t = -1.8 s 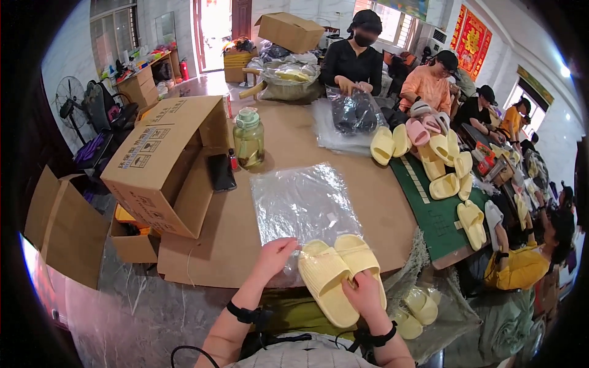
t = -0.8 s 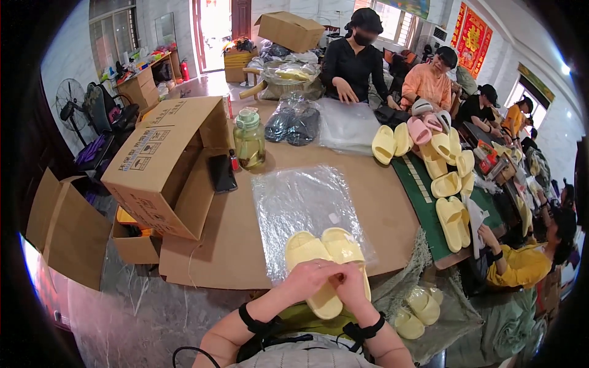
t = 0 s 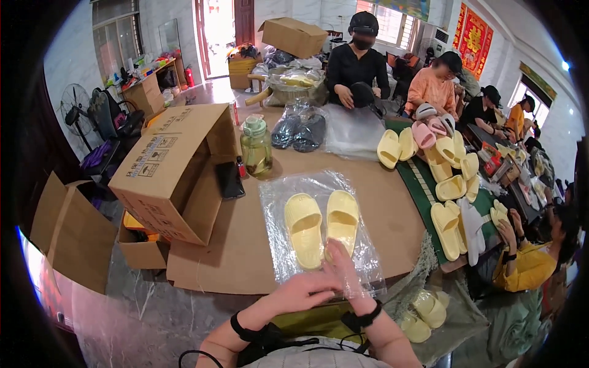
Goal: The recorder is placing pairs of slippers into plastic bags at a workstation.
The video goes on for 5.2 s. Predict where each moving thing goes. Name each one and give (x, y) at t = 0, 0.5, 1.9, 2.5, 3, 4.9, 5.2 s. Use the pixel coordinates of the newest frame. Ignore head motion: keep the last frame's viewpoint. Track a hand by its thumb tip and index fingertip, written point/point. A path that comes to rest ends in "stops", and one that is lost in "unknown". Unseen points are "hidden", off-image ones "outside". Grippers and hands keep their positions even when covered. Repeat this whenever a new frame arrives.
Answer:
pair of yellow slippers: (323, 227) (321, 227) (316, 221) (331, 243) (384, 259) (426, 299) (426, 299)
yellow slipper: (445, 230) (445, 230) (445, 230) (445, 230) (445, 230) (432, 216) (396, 216)
clear plastic bag: (320, 235) (318, 237) (317, 228) (333, 247) (385, 263) (426, 299) (426, 299)
left hand: (331, 297)/(340, 287) (301, 267)/(292, 233) (301, 264)/(290, 233) (293, 254)/(279, 229) (288, 254)/(282, 232) (293, 258)/(281, 232) (292, 258)/(280, 232)
right hand: (321, 263)/(327, 243) (357, 267)/(357, 268) (311, 222)/(321, 218) (330, 245)/(339, 246) (385, 269)/(389, 270) (405, 237)/(420, 230) (379, 246)/(389, 236)

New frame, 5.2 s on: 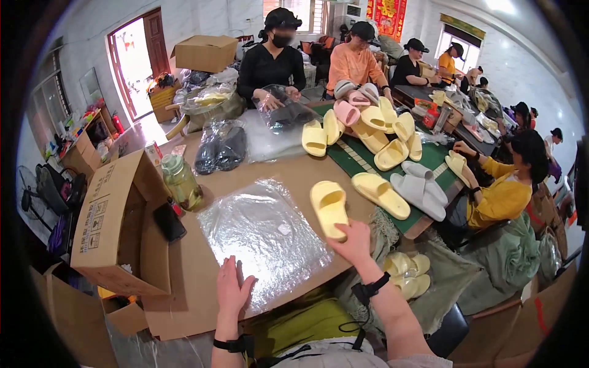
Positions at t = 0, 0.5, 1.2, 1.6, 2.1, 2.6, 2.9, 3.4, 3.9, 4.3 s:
yellow slipper: (330, 210) (319, 214) (318, 220) (349, 251) (314, 323) (304, 303) (299, 293) (296, 288) (278, 274) (264, 250)
yellow slipper: (381, 194) (381, 194) (340, 203) (356, 234) (310, 285) (319, 270) (318, 265) (313, 262) (303, 253) (294, 238)
clear plastic bag: (265, 239) (265, 239) (265, 239) (265, 239) (263, 242) (258, 242) (253, 238) (258, 246) (268, 250) (272, 253)
left hand: (252, 279)/(232, 258) (255, 277)/(235, 258) (270, 291)/(259, 270) (257, 279)/(257, 268) (246, 268)/(252, 265) (251, 272)/(258, 269) (257, 277)/(264, 274) (273, 285)/(281, 282) (285, 292)/(296, 286) (283, 303)/(292, 300)
right hand: (333, 239)/(340, 225) (344, 240)/(345, 228) (329, 208)/(338, 208) (360, 245)/(366, 246) (326, 310)/(328, 301) (315, 292)/(326, 288) (310, 283)/(322, 281) (305, 283)/(316, 279) (295, 269)/(303, 267) (282, 249)/(288, 236)

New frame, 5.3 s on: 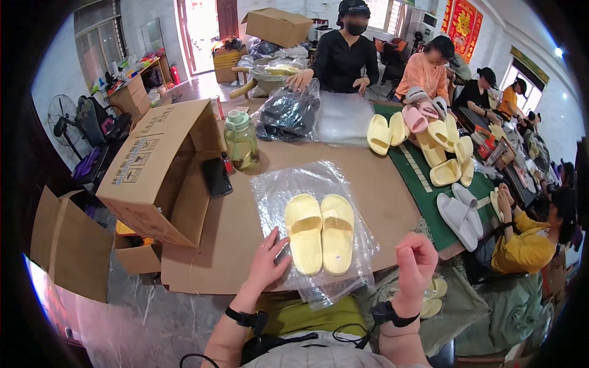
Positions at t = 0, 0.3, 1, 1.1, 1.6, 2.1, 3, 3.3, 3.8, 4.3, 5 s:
yellow slipper: (305, 233) (305, 233) (302, 226) (310, 229) (438, 278) (427, 304) (416, 308) stops
yellow slipper: (337, 233) (337, 233) (335, 216) (344, 220) (457, 269) (443, 313) (438, 302) stops
pair of light grey slippers: (459, 215) (459, 215) (459, 215) (459, 215) (459, 215) (459, 215) (435, 218) (421, 221) (398, 214) (386, 226) (383, 225)
clear plastic bag: (318, 237) (317, 234) (318, 224) (325, 227) (434, 285) (432, 310) (432, 300) stops
left hand: (288, 258)/(287, 239) (278, 253)/(282, 237) (281, 254)/(283, 235) (280, 253)/(279, 233) (273, 252)/(275, 234) (291, 251)/(295, 233) (301, 278)/(296, 257) (301, 274)/(300, 259) (289, 255)/(292, 252) (291, 259)/(294, 249) (303, 275)/(299, 252)
right hand: (394, 246)/(394, 246) (336, 230)/(342, 232) (315, 222)/(323, 222) (323, 225)/(331, 226) (437, 284)/(438, 281) (415, 322)/(419, 321) (432, 224)/(441, 216) (420, 221)/(427, 216) (404, 216)/(406, 212) (386, 223)/(394, 223) (382, 218)/(392, 223)

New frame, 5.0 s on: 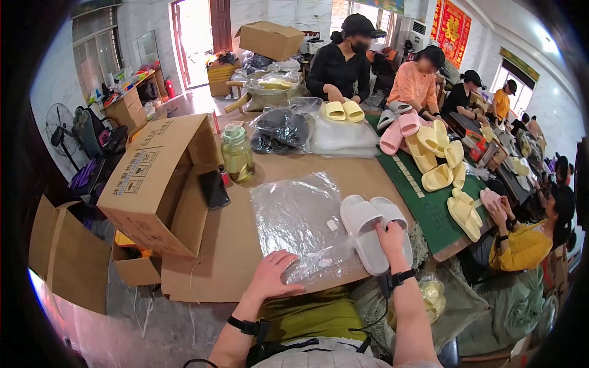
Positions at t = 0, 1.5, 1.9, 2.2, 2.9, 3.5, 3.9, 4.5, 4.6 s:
pair of light grey slippers: (376, 231) (339, 275) (316, 238) (319, 230) stops
clear plastic bag: (304, 228) (307, 238) (316, 238) (322, 235) (334, 236) (318, 233) stops
left hand: (301, 282)/(296, 260) (312, 280)/(326, 265) (312, 291)/(333, 279) (299, 289)/(315, 274) (272, 266)/(268, 241) (270, 266)/(267, 246) stops
right hand: (376, 225)/(386, 229) (338, 275)/(343, 271) (320, 243)/(329, 247) (316, 232)/(328, 230) (359, 273)/(350, 268) (325, 260)/(330, 246) (331, 258)/(333, 249) stops

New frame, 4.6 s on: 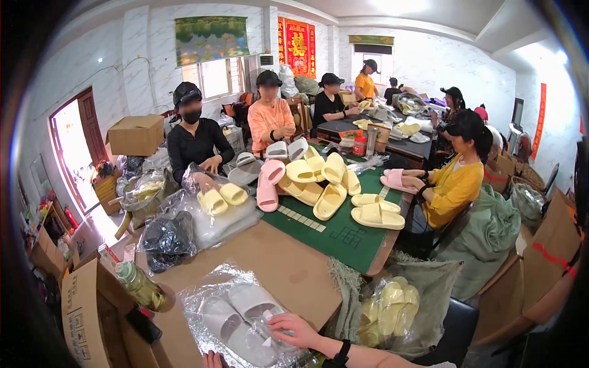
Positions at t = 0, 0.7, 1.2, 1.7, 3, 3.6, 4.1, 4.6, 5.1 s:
clear plastic bag: (243, 322) (244, 321) (243, 319) (243, 321) (244, 321) (242, 321) (241, 321) (241, 328) (244, 336)
right hand: (276, 335)/(273, 329) (276, 334)/(273, 329) (275, 334)/(272, 330) (274, 333)/(272, 329) (275, 332)/(273, 327) (275, 331)/(273, 327) (274, 332)/(272, 328) (273, 334)/(271, 330) (255, 330)/(266, 324)

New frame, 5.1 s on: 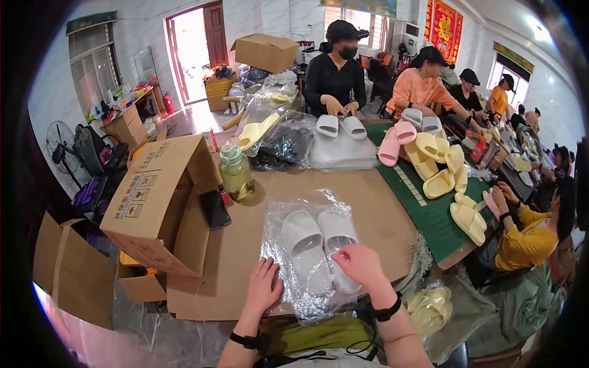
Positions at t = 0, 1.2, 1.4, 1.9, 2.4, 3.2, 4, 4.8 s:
clear plastic bag: (318, 258) (325, 247) stops
stack of clear plastic bags: hidden hidden hidden hidden hidden hidden (457, 222) (436, 269)
right hand: (332, 257)/(342, 257) (355, 261)/(356, 261) (355, 262)/(356, 262) (355, 262)/(356, 262) (355, 261)/(357, 262) (382, 255)/(377, 256) (470, 240)/(460, 220) (480, 299)/(470, 288)

